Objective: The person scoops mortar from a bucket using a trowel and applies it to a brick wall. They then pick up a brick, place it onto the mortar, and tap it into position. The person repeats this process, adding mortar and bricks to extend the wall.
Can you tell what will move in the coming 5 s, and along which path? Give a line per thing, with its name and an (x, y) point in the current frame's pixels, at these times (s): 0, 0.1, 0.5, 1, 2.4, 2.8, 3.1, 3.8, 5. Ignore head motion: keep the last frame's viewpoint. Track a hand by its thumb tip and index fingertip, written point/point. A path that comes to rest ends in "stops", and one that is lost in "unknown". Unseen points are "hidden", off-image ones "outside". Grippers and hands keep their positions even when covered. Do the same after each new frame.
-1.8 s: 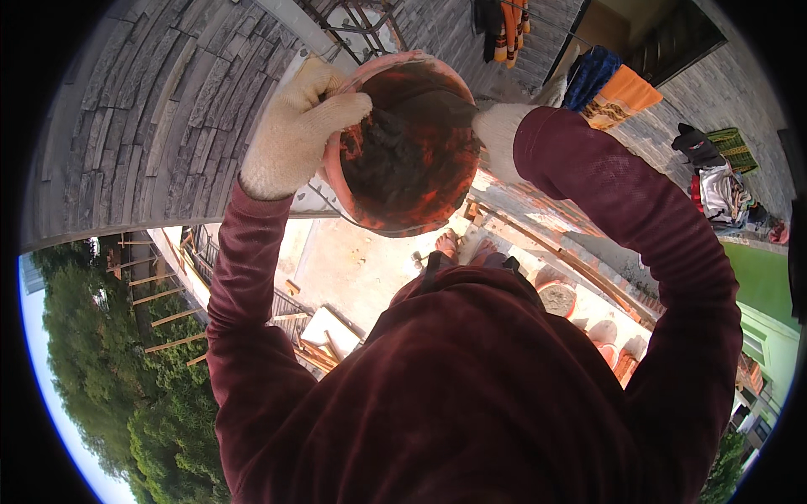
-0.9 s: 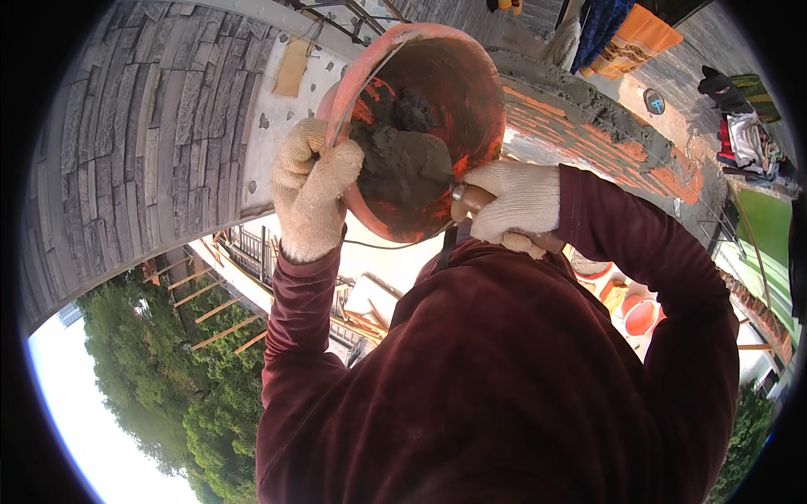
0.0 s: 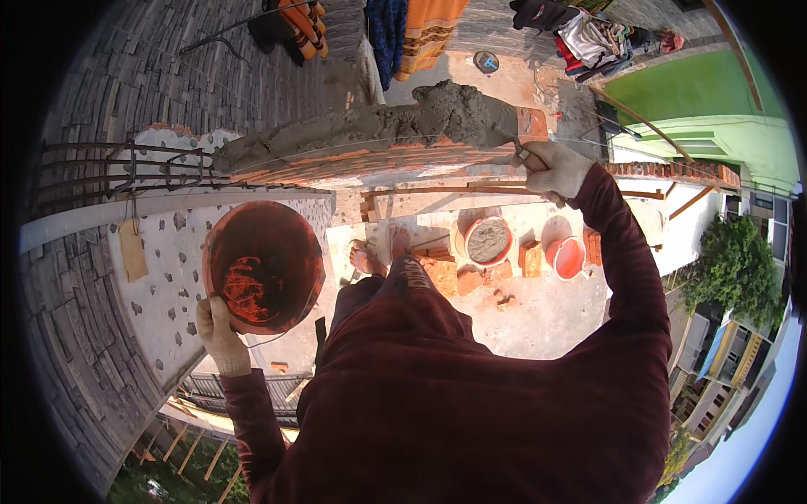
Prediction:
orange bucket with mortar residue: (264, 267) (262, 272) (267, 272) (268, 278) (272, 277) (274, 278) (272, 274) (194, 266) (140, 257)
steel trowel with wooden handle: (494, 126) (496, 112) (514, 108) (461, 174) (488, 162) (447, 142) (517, 147) (235, 218) (178, 233)
left hand: (213, 298)/(223, 308) (214, 301)/(224, 312) (219, 311)/(229, 322) (224, 302)/(232, 311) (227, 301)/(233, 312) (227, 299)/(234, 307) (217, 300)/(226, 305) (155, 284)/(158, 301) (86, 273)/(95, 280)
right hand: (532, 183)/(519, 168) (526, 157)/(521, 146) (533, 165)/(533, 152) (478, 200)/(464, 213) (498, 191)/(500, 196) (475, 170)/(478, 158) (539, 174)/(542, 167) (298, 221)/(268, 204) (247, 196)/(190, 183)

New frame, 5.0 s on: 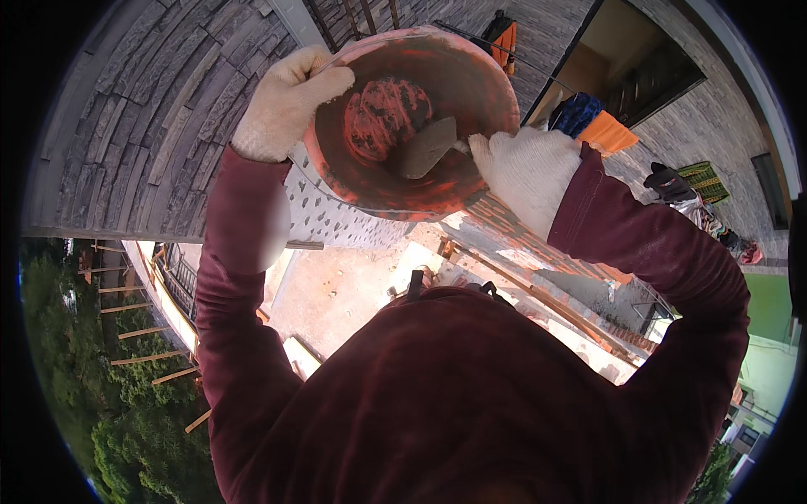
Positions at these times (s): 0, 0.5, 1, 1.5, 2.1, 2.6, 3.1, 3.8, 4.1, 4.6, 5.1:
orange bucket with mortar residue: (411, 123) (447, 174) (403, 210) (387, 214) (389, 237) (379, 248) (385, 255) (396, 262) (404, 256) (406, 261) (413, 252)
steel trowel with wooden handle: (438, 142) (482, 161) (403, 250) (452, 203) (475, 155) (448, 171) (443, 166) (489, 206) (523, 223) (482, 181) (555, 258)
left hand: (349, 73)/(337, 87) (461, 122)/(429, 120) (359, 219)/(344, 227) (347, 220)/(350, 233) (356, 240)/(359, 252) (354, 247)/(353, 257) (357, 256)/(354, 267) (365, 259)/(360, 269) (372, 251)/(368, 260) (377, 250)/(372, 255) (382, 244)/(377, 247)
right hand: (517, 174)/(487, 129) (516, 209)/(525, 210) (444, 280)/(423, 280) (489, 238)/(471, 242) (488, 175)/(496, 165) (450, 198)/(455, 207) (442, 187)/(451, 194) (483, 235)/(489, 241) (514, 246)/(518, 255) (470, 201)/(472, 209) (541, 285)/(545, 285)

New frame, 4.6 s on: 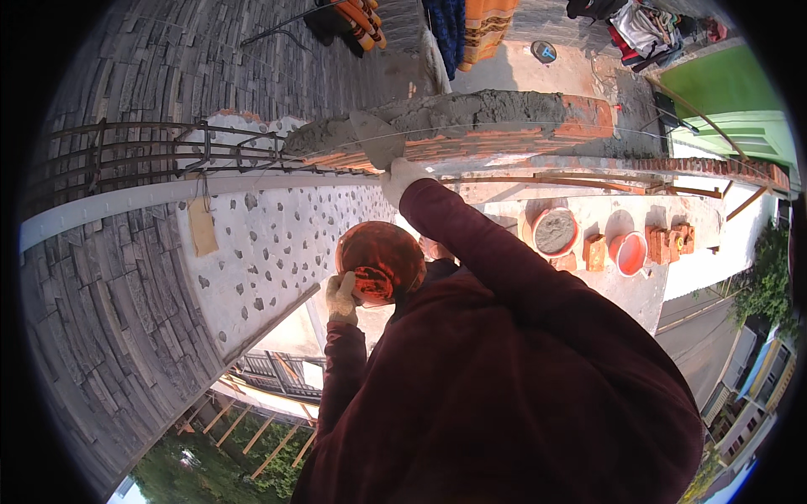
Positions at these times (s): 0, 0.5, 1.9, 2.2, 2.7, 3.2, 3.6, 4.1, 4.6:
orange bucket with mortar residue: (380, 262) (379, 250) (368, 238) (397, 224) (424, 214) (553, 187) hidden hidden hidden
steel trowel with wooden handle: (383, 147) (510, 163) (406, 107) (492, 95) (648, 158) (542, 292) (527, 301) (507, 288) (503, 288)
red clay brick: hidden hidden hidden hidden (499, 263) (499, 263) (499, 263) (499, 260) (476, 263)
left hand: (348, 273)/(350, 278) (348, 266)/(348, 269) (348, 258)/(351, 264) (377, 241)/(378, 246) (398, 222)/(398, 227) (528, 183)/(527, 185) (577, 193)/(579, 194) (506, 252)/(508, 233) (486, 253)/(480, 260)
right hand: (385, 175)/(397, 176) (512, 201)/(519, 196) (437, 120)/(437, 106) (515, 115)/(519, 106) (643, 172)/(649, 159) (520, 305)/(521, 311) (500, 295)/(502, 300) (485, 275)/(487, 279) (500, 284)/(499, 285)

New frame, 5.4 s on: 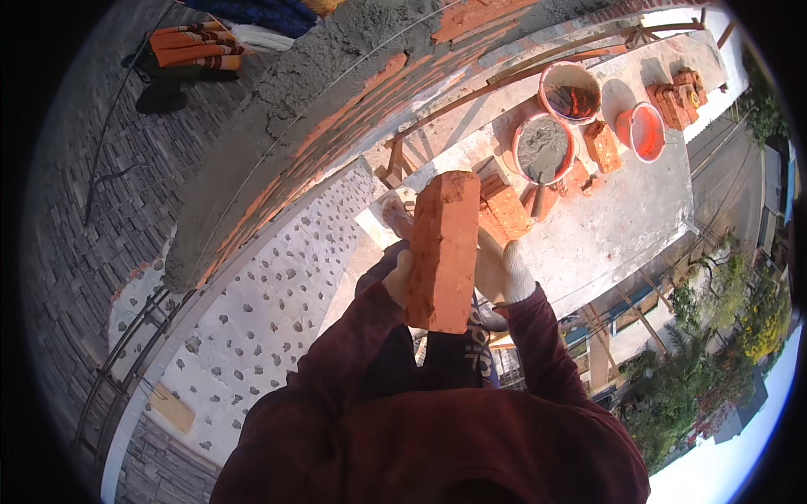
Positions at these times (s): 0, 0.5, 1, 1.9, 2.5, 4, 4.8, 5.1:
red clay brick: (444, 252) (250, 327) (173, 256) (183, 254) (185, 244) (182, 273) (176, 274) (172, 266)
left hand: (403, 250)/(454, 248) (268, 337)/(321, 257) (229, 310)/(241, 283) (182, 271)/(198, 258) (181, 271)/(200, 257) (187, 272)/(201, 260) (190, 293)/(197, 286) (203, 287)/(168, 273)
right hand: (517, 236)/(464, 221) (224, 434)/(185, 278) (193, 262)/(152, 245) (197, 254)/(160, 245) (188, 236)/(163, 241) (133, 284)/(148, 283) (125, 277)/(146, 280) (262, 314)/(295, 317)

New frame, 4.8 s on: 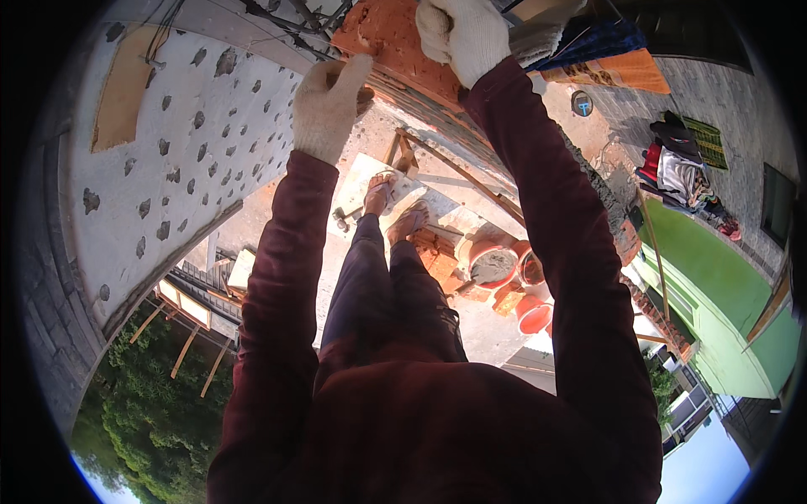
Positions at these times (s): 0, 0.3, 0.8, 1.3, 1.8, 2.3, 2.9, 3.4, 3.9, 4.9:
steel trowel with wooden handle: hidden hidden (478, 280) (478, 280) (478, 280) (478, 280) (478, 280) (478, 280) (481, 274) (478, 344)
red clay brick: (401, 48) (428, 46) stops
red clay brick: (440, 267) (440, 267) (440, 267) (440, 267) (440, 267) (434, 270) (551, 334) (552, 307) (580, 286) (557, 140)
left hand: (367, 67)/(355, 64) (374, 83)/(406, 36) (341, 64)/(388, 25) (390, 36)/(392, 7) outside outside (441, 280)/(423, 278) (475, 240)/(470, 268) (421, 290)/(431, 245) (509, 148)/(582, 122)
right hand: outside/(448, 30) (519, 249)/(506, 263) (436, 293)/(432, 295) (425, 293)/(432, 288) (406, 286)/(400, 287) (392, 268)/(387, 268) (436, 318)/(461, 325) (470, 294)/(477, 294) (460, 275)/(459, 275) (472, 359)/(457, 364)

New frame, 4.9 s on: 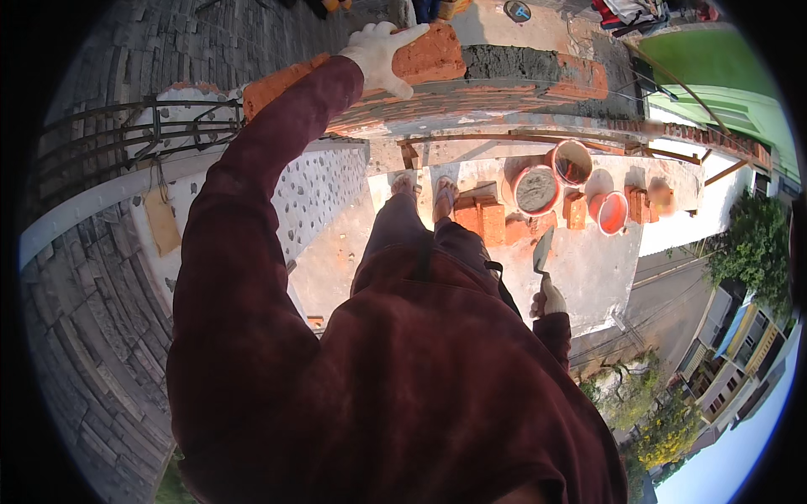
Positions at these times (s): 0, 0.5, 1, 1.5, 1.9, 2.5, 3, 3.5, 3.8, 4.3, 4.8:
steel trowel with wooden handle: (543, 258) (530, 263) (531, 249) (590, 133) (491, 26) (471, 38) (454, 47) (444, 58) (455, 54) (467, 55) (371, 37)
red clay brick: (419, 55) (425, 60) (425, 58) (408, 62) (409, 60) (409, 62) (406, 62) (402, 59) (397, 57) (391, 60) (391, 60)
left hand: (405, 89)/(426, 28) (401, 96)/(422, 26) (399, 90)/(430, 36) (368, 64)/(380, 19) (374, 66)/(391, 30) (376, 67)/(395, 31) (372, 69)/(374, 36) (369, 74)/(365, 39) (364, 75)/(363, 38) (323, 53)/(321, 27) (446, 129)/(429, 81)
right hand: (549, 275)/(540, 289) (535, 283)/(530, 292) (538, 274)/(532, 280) (556, 216)/(570, 199) (488, 101)/(501, 68) (467, 114)/(479, 74) (455, 119)/(468, 75) (445, 128)/(457, 81) (451, 126)/(461, 83) (460, 127)/(466, 82) (425, 47)/(403, 31)

